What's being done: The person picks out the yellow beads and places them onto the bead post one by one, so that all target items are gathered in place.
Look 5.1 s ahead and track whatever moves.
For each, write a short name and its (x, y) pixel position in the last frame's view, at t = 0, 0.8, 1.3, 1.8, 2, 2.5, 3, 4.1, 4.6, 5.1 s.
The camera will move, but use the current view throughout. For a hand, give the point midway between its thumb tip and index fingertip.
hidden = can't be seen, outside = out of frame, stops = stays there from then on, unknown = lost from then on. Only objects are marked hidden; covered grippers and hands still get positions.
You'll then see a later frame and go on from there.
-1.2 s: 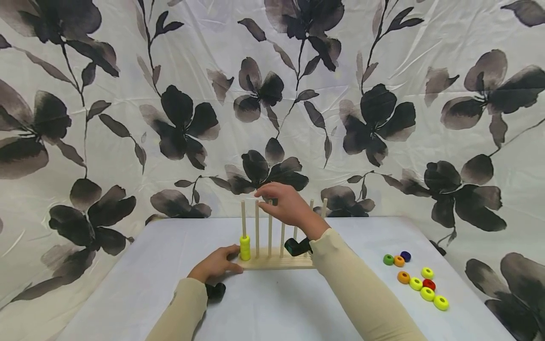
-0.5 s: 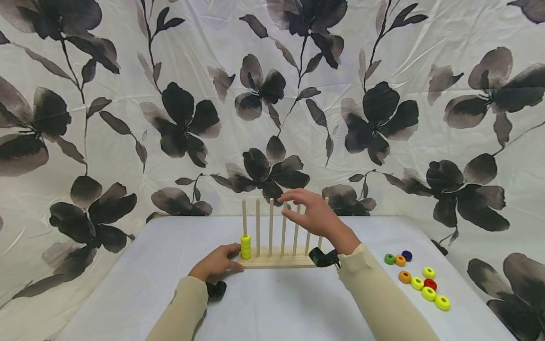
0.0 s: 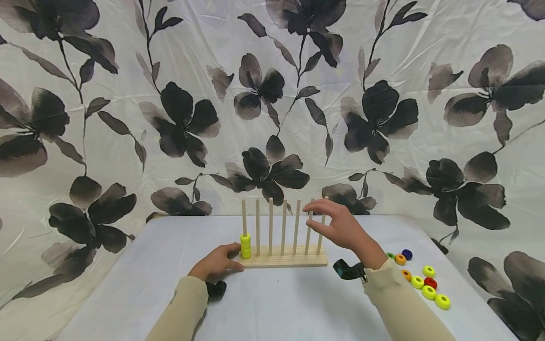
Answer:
yellow bead: (417, 282) (417, 282) (417, 282) (417, 282) (417, 282) (417, 282) (417, 282) (415, 280) (418, 275) (403, 265)
right hand: (296, 218) (329, 235) (350, 246) (369, 257) (375, 259) (387, 266) (396, 272) (402, 280) (400, 274) (388, 264)

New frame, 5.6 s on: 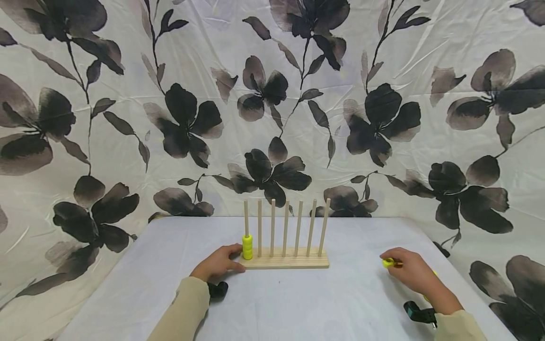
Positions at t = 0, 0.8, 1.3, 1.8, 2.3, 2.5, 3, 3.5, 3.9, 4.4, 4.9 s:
yellow bead: (388, 262) (355, 256) (338, 249) (323, 244) (308, 240) (300, 239) (282, 233) (272, 225) (266, 217) (258, 206) (252, 199)
right hand: (374, 262) (340, 256) (324, 248) (310, 244) (295, 240) (288, 239) (270, 234) (260, 226) (255, 220) (248, 208) (242, 199)

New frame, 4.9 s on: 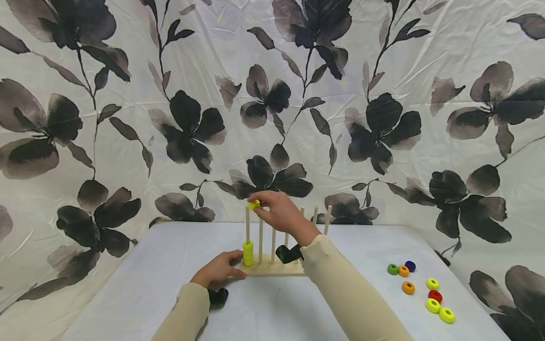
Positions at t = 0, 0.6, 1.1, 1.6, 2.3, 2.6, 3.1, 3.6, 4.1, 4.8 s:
yellow bead: (254, 205) (247, 204) (247, 203) (247, 205) (248, 239) stops
right hand: (244, 205) (238, 204) (239, 204) (240, 205) (243, 207) (250, 209) (271, 211) (294, 214) (318, 216) (352, 226)

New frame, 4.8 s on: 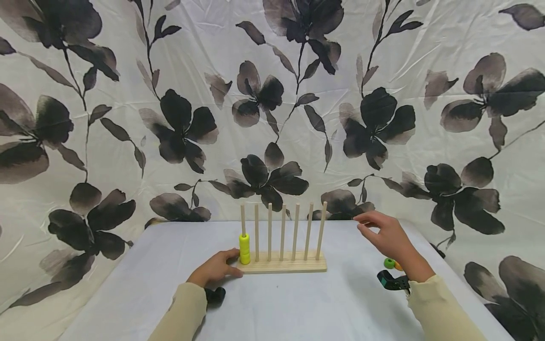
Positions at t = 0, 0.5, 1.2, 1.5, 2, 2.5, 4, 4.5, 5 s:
yellow bead: (426, 277) (426, 277) (426, 277) (426, 277) (426, 277) hidden (393, 259) (372, 251) (356, 239)
right hand: (347, 222) (367, 232) (390, 245) (397, 253) (402, 264) (405, 270) (381, 259) (360, 251) (344, 237)

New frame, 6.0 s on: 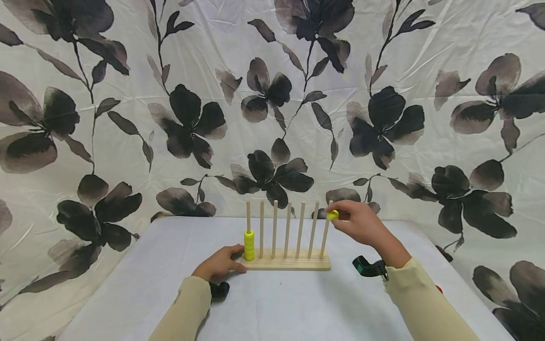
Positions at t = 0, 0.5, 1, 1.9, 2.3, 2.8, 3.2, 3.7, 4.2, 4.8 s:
yellow bead: (332, 215) (315, 206) (298, 201) (270, 194) (261, 193) (250, 196) (248, 197) (248, 198) (249, 228) (249, 228)
right hand: (321, 216) (303, 206) (287, 201) (260, 194) (250, 193) (240, 196) (238, 198) (238, 198) (239, 198) (254, 199)

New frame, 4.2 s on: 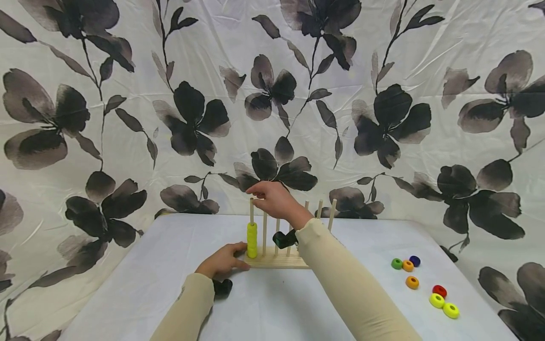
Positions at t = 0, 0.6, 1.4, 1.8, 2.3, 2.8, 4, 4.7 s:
right hand: (243, 197) (258, 198) (296, 217) (317, 229) (338, 239) (362, 251) (406, 286) (418, 297)

